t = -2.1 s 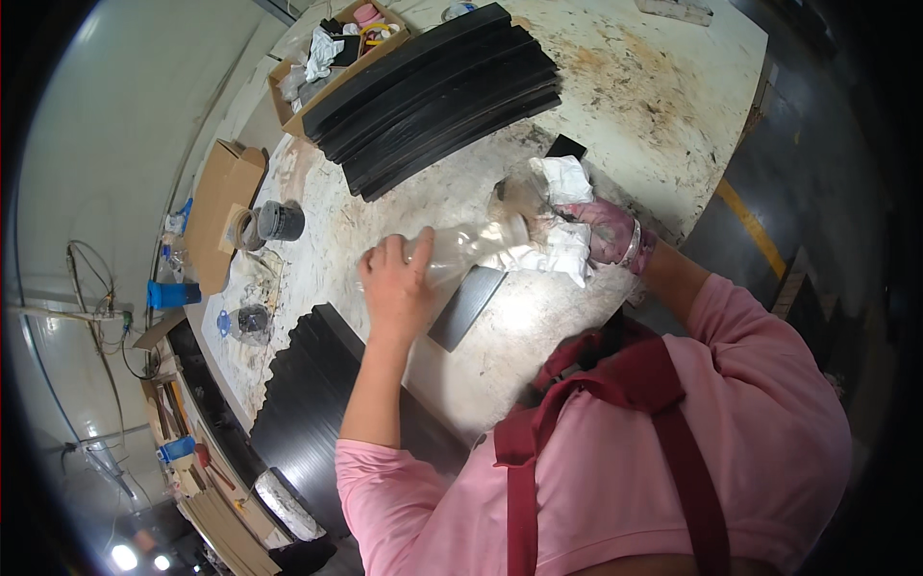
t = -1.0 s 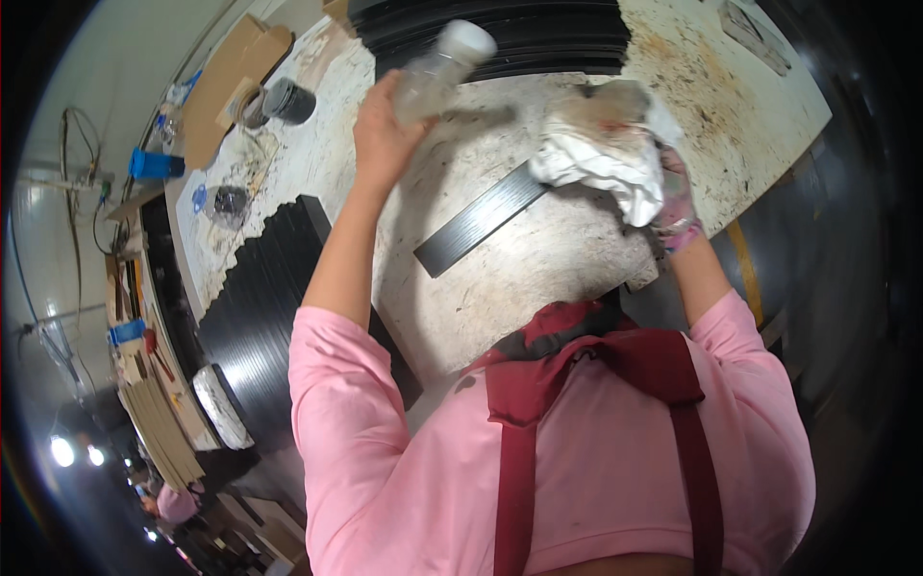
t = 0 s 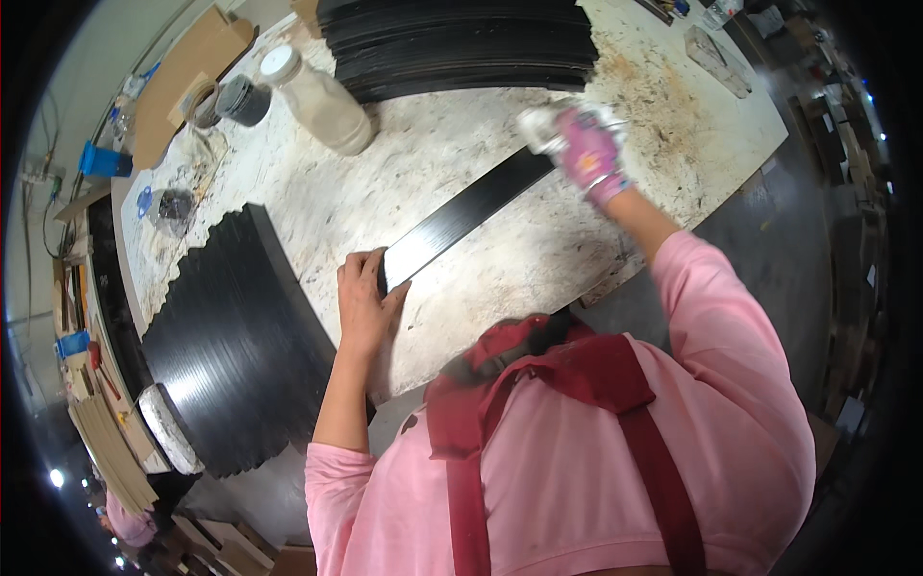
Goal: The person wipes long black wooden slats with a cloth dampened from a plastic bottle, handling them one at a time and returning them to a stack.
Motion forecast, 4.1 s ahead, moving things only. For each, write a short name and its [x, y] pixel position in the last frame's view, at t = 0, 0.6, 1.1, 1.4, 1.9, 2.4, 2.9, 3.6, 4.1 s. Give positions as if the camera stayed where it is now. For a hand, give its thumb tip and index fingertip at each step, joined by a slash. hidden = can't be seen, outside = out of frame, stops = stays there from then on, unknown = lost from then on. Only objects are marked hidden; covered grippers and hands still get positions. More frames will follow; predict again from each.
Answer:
stained white cloth: [555, 127] [616, 103] [351, 226] [412, 124] [637, 137] [632, 233] [646, 187] [581, 185] [621, 136]
long black wooden slat: [473, 206] [475, 196] [451, 198] [466, 198] [510, 229] [550, 178] [520, 191] [518, 227] [506, 218]
left hand: [402, 289]/[383, 251] [456, 278]/[426, 234] [522, 237]/[495, 190] [466, 226]/[450, 181] [517, 234]/[501, 221] [545, 149]/[554, 148] [507, 188]/[517, 185] [439, 283]/[482, 285] [448, 302]/[409, 251]
right hand: [547, 147]/[548, 133] [610, 89]/[612, 88] [364, 266]/[341, 271] [401, 121]/[391, 100] [647, 122]/[643, 104] [661, 276]/[649, 262] [667, 219]/[663, 187] [585, 169]/[579, 158] [628, 123]/[628, 112]

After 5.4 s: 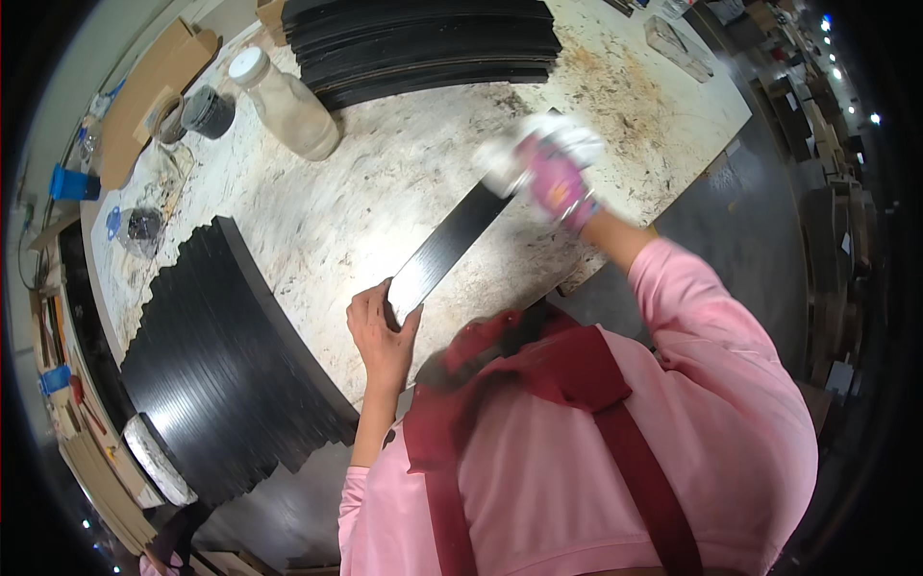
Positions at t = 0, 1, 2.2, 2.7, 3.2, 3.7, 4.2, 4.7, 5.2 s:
clear plastic bottle with white cap: [290, 108] [380, 117] [377, 75] [300, 101] stops
stained white cloth: [531, 153] [562, 177] [575, 182] [592, 162] [529, 175] [517, 176] [547, 158] [512, 177] [586, 109]
long black wooden slat: [469, 220] [479, 219] [479, 219] [479, 219] [469, 229] [462, 230] [463, 230] [449, 239] [492, 196]
left hand: [417, 311]/[389, 282] [366, 149]/[351, 91] [381, 123]/[358, 67] [373, 253]/[335, 211] [420, 304]/[396, 269] [420, 305]/[396, 271] [415, 310]/[357, 271] [412, 309]/[352, 273] [406, 316]/[380, 283]
right hand: [536, 170]/[529, 156] [588, 172]/[576, 162] [617, 195]/[594, 181] [589, 165]/[579, 151] [506, 194]/[496, 174] [506, 200]/[504, 182] [551, 150]/[553, 127] [456, 227]/[442, 194] [571, 96]/[575, 93]

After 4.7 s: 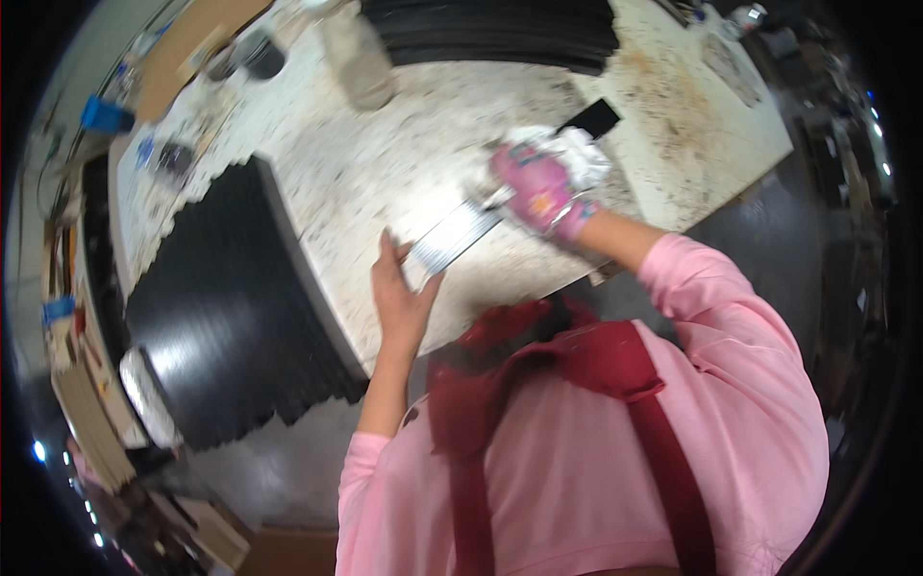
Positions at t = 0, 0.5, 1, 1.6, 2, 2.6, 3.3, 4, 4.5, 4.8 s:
clear plastic bottle with white cap: [356, 55] [356, 55] [356, 55] [356, 55] [356, 55] [356, 55] [356, 55] [356, 55] [356, 55] [333, 46]
stained white cloth: [555, 158] [633, 106] [659, 105] [614, 91] [643, 97] [600, 100] [491, 266] [579, 181] [589, 182] [591, 166]
long black wooden slat: [487, 209] [540, 171] [546, 158] [553, 149] [566, 144] [553, 200] [520, 166] [345, 219] [341, 108] [341, 108]
left hand: [438, 277]/[383, 232] [431, 283]/[410, 246] [426, 278]/[404, 241] [487, 225]/[466, 183] [493, 214]/[475, 192] [466, 238]/[502, 253] [498, 239]/[501, 209] [361, 317]/[322, 286] [353, 133]/[276, 110] [353, 58]/[297, 52]
right hand: [494, 201]/[484, 166] [620, 90]/[624, 89] [639, 85]/[644, 84] [571, 92]/[570, 86] [636, 80]/[635, 80] [575, 80]/[573, 81] [504, 302]/[475, 297] [583, 156]/[571, 149] [608, 152]/[600, 142] [620, 139]/[608, 127]

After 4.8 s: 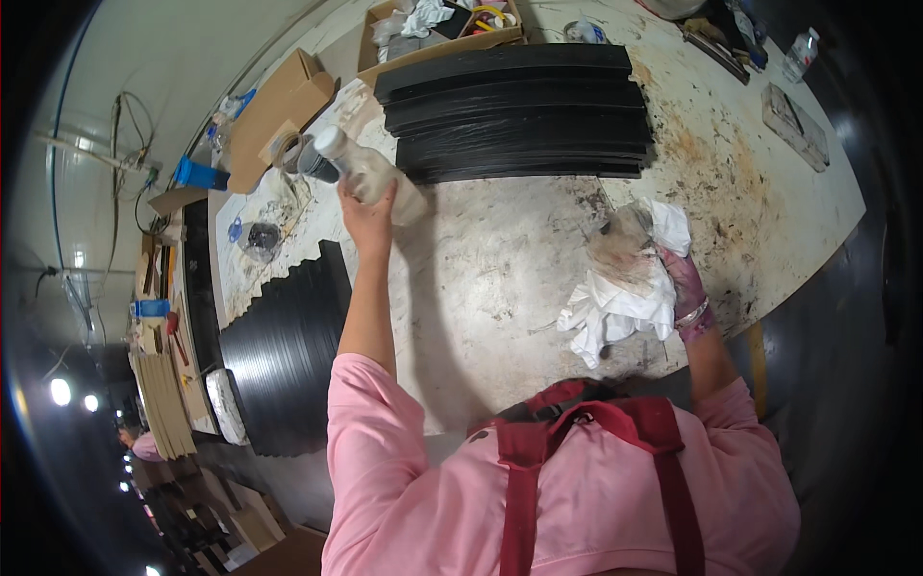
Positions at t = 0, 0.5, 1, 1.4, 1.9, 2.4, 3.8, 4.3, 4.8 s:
clear plastic bottle with white cap: [371, 174] [340, 177] stops
stained white cloth: [625, 276] [616, 274] [637, 195] [633, 200] [657, 262] [703, 298] [539, 312] [483, 319] [720, 227]
long black wooden slat: [519, 163] [519, 163] [516, 161] [518, 178] [539, 230] [541, 296] [548, 305] [550, 291] [549, 309]
long black wooden slat: hidden hidden hidden [514, 192] [543, 258] [486, 271] stops
left hand: [393, 181]/[347, 172] [351, 197]/[318, 200] [417, 161]/[398, 156] [417, 200]/[401, 191] [454, 295]/[419, 259] [464, 372]/[448, 338] [469, 368]/[423, 328] [470, 367]/[425, 327] [471, 373]/[445, 337]
right hand: [656, 247]/[648, 231] [647, 243]/[627, 235] [660, 164]/[644, 159] [655, 174]/[645, 169] [684, 233]/[678, 225] [746, 279]/[725, 263] [509, 337]/[501, 319] [487, 359]/[469, 355] [712, 187]/[718, 170]

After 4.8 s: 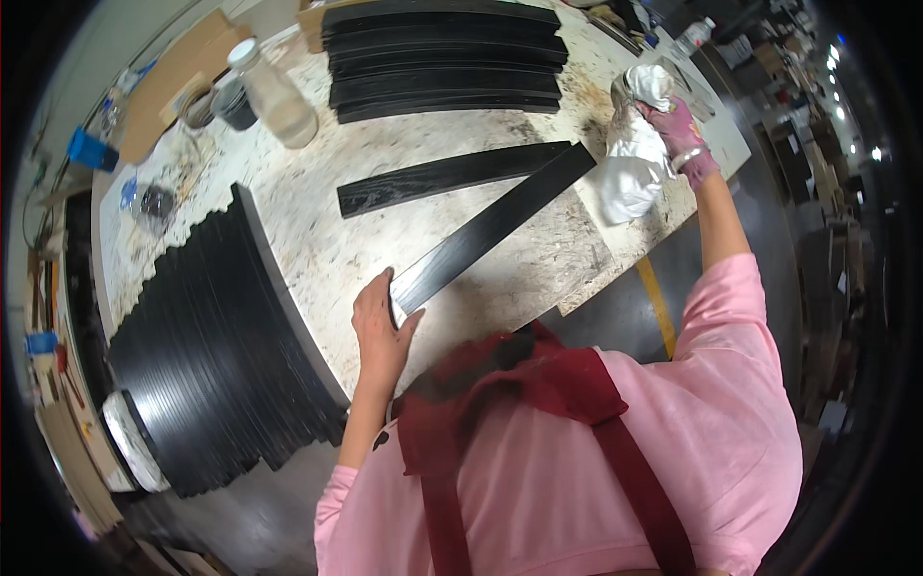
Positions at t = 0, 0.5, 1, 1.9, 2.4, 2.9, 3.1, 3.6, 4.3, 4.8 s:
clear plastic bottle with white cap: [275, 98] [275, 98] [275, 98] [370, 157] [343, 117] [296, 114] stops
stained white cloth: [637, 141] [458, 234] [494, 205] [477, 218] [512, 201] [547, 185] [421, 239] [410, 261] [601, 138] [545, 156]
long black wooden slat: [498, 223] [537, 188] [537, 188] [537, 188] [537, 188] [537, 188] [518, 200] [490, 220] [506, 217] [462, 224]
left hand: [419, 314]/[388, 273] [411, 221]/[423, 212] [278, 124]/[242, 115] [329, 176]/[391, 136] [331, 153]/[322, 97] [376, 245]/[311, 189] [415, 315]/[362, 262] [415, 311]/[363, 267] [407, 320]/[389, 284] [397, 267]/[428, 282]
right hand: [630, 108]/[630, 100] [488, 212]/[470, 205] [520, 203]/[494, 201] [494, 231]/[479, 218] [517, 210]/[493, 203] [559, 187]/[556, 172] [438, 269]/[431, 244] [424, 292]/[420, 286] [592, 153]/[594, 149] [532, 207]/[537, 167]

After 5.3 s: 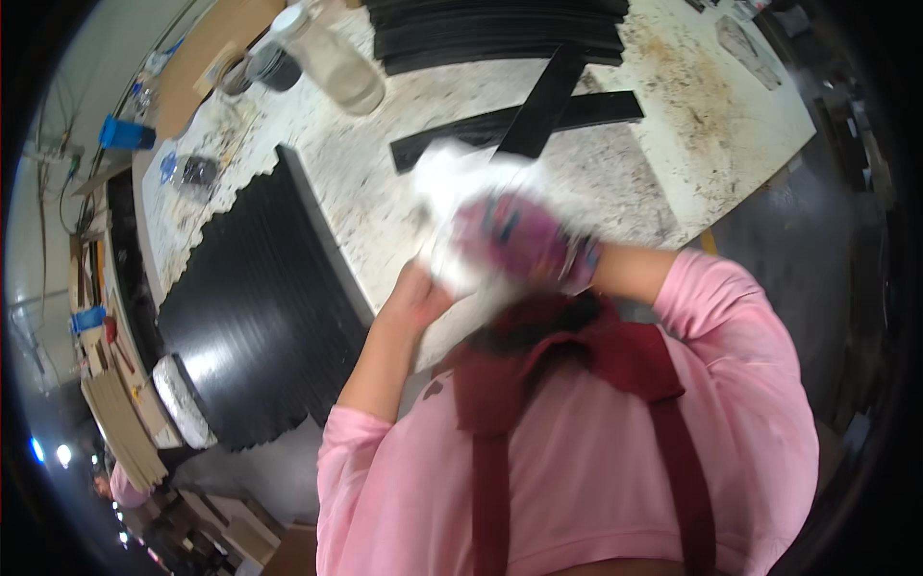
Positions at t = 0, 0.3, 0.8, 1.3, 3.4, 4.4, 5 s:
clear plastic bottle with white cap: [333, 65] [333, 65] [333, 65] [333, 65] [494, 118] [334, 74] [334, 74]
stained white cloth: [469, 202] [571, 58] [632, 102] [509, 207] [591, 187] [714, 155] [561, 163]
long black wooden slat: [528, 132] [508, 157] [542, 197] [571, 163] [574, 201] [574, 201] [543, 212]
left hand: [439, 234]/[468, 231] [425, 246]/[465, 253] [458, 293]/[465, 278] [490, 274]/[470, 232] [451, 115]/[504, 86] [455, 199]/[411, 152] [509, 263]/[488, 212]
right hand: [487, 221]/[466, 205] [572, 75]/[565, 69] [636, 108]/[639, 84] [522, 228]/[509, 208] [610, 195]/[589, 183] [721, 161]/[718, 141] [570, 203]/[566, 169]

